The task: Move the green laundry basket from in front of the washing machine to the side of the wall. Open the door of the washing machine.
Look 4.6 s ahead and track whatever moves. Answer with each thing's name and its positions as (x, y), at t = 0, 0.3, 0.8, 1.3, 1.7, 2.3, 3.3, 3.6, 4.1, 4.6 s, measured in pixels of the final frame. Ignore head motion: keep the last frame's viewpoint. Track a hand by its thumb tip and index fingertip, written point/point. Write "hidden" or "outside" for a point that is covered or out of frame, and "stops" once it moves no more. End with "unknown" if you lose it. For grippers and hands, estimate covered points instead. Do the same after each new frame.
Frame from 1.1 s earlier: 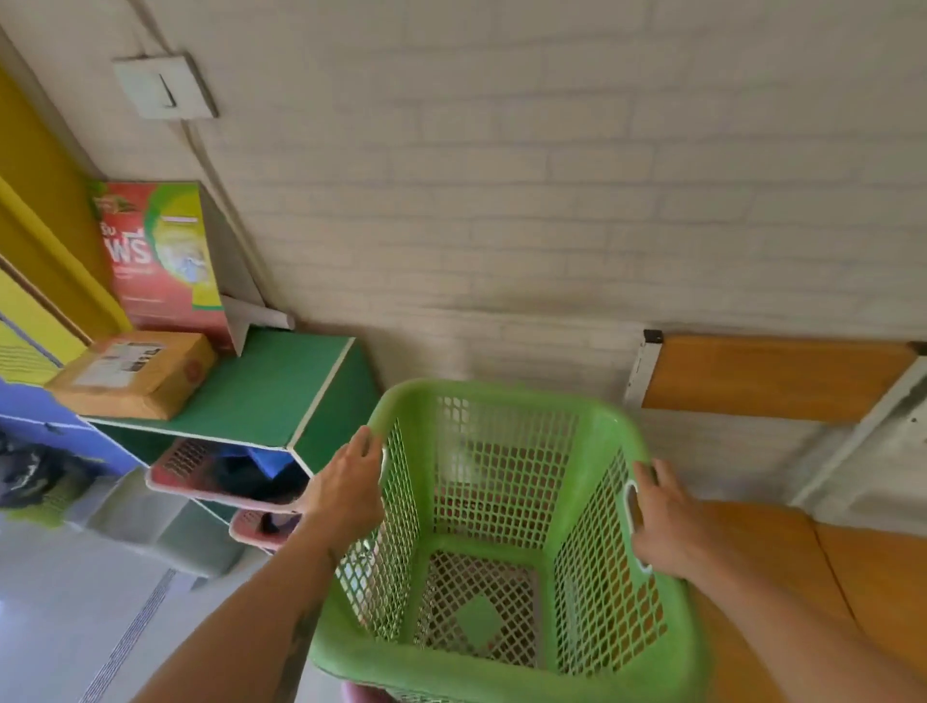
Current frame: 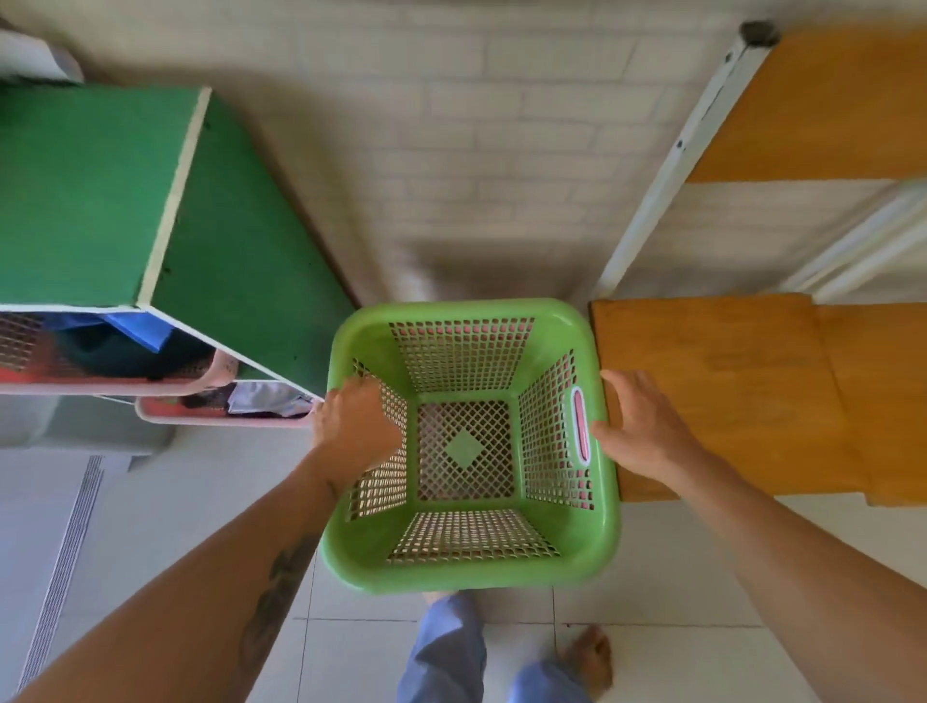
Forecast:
green plastic laundry basket: (466, 444) (536, 515) (536, 515) hidden hidden hidden hidden hidden hidden hidden
left hand: (383, 423)/(388, 396) (624, 362)/(632, 320) outside unknown
right hand: (603, 421)/(612, 368) (876, 470)/(881, 402) unknown

